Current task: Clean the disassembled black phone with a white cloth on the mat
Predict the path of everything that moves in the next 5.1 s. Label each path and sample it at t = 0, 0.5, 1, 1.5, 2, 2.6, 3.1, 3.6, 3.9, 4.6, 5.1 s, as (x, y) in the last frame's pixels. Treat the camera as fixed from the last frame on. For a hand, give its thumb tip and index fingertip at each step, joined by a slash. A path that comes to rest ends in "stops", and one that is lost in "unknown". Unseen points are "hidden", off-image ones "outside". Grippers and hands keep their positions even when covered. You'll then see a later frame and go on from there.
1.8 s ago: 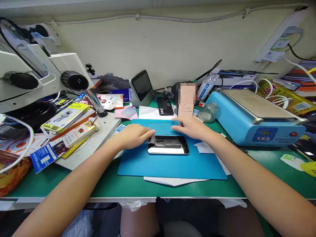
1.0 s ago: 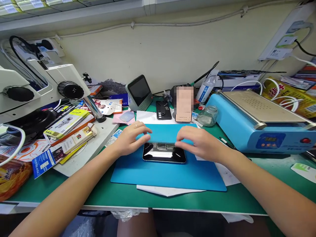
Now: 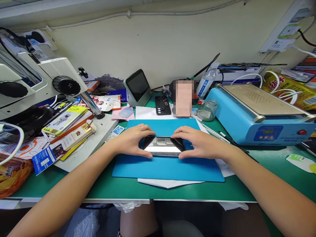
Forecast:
right hand: (179, 158)/(170, 138) (181, 158)/(170, 138) (180, 157)/(170, 137) (180, 157)/(170, 137) (181, 159)/(170, 137) (181, 158)/(171, 137) (181, 159)/(170, 137) (180, 157)/(170, 136) (178, 153)/(169, 139) (175, 162)/(168, 151) (173, 164)/(167, 153)

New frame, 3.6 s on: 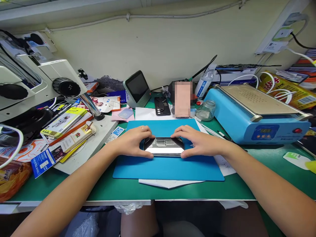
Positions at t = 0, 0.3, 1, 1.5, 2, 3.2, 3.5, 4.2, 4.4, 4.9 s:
white cleaning cloth: hidden hidden hidden hidden hidden (193, 138) (175, 150) (165, 148) (156, 146) (156, 152)
right hand: (180, 157)/(169, 137) (178, 153)/(169, 139) (174, 162)/(168, 151) (173, 164)/(167, 153) (172, 161)/(166, 151) (190, 138)/(190, 140) (179, 156)/(174, 150) (149, 173)/(158, 144) (140, 174)/(148, 145) (157, 166)/(154, 154)

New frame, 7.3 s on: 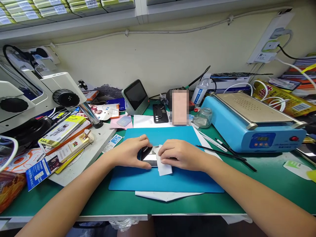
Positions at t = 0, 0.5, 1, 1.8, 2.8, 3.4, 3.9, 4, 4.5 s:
white cleaning cloth: (164, 163) (155, 165) (162, 163) (164, 165) (164, 166) (159, 167) (156, 164) (153, 164) (158, 162)
right hand: (159, 164)/(157, 164) (159, 163)/(156, 165) (161, 161)/(162, 163) (159, 169)/(162, 167) (158, 169)/(163, 168) (158, 173)/(158, 168) (157, 170)/(159, 167) (156, 171)/(158, 168) (155, 168)/(158, 166)

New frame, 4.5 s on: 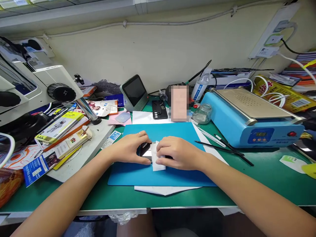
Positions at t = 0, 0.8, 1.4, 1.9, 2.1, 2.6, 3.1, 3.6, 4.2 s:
white cleaning cloth: (157, 158) (154, 160) (154, 158) (154, 155) (148, 155) (151, 153) (147, 155) (163, 157) (167, 160)
right hand: (154, 163)/(157, 161) (155, 166)/(156, 164) (155, 165)/(157, 162) (154, 168)/(154, 160) (154, 171)/(152, 163) (153, 166)/(150, 157) (153, 170)/(152, 160) (159, 154)/(162, 159) (161, 149)/(169, 159)

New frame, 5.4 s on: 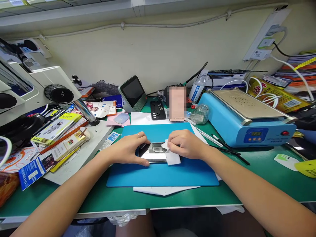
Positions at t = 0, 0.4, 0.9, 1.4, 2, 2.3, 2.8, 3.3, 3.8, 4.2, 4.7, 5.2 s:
white cleaning cloth: (171, 155) (169, 159) (159, 163) (171, 157) (166, 159) (162, 156) (172, 159) (164, 157) (168, 157) (166, 161) (168, 157) (163, 161)
right hand: (165, 145)/(170, 154) (163, 147)/(169, 156) (160, 151)/(164, 158) (159, 148)/(167, 155) (160, 149)/(166, 157) (160, 148)/(163, 155) (160, 148)/(165, 154) (158, 152)/(163, 156) (157, 150)/(162, 156) (159, 151)/(165, 157) (161, 150)/(164, 155) (162, 154)/(163, 156)

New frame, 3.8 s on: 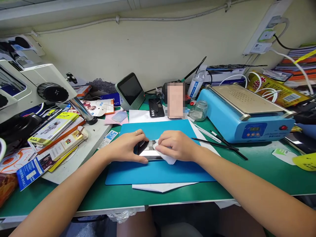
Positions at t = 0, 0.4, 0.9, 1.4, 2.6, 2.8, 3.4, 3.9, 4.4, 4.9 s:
white cleaning cloth: (166, 154) (165, 158) (167, 154) (162, 158) (169, 153) (161, 159) (165, 158) (161, 155) (164, 155) (160, 160)

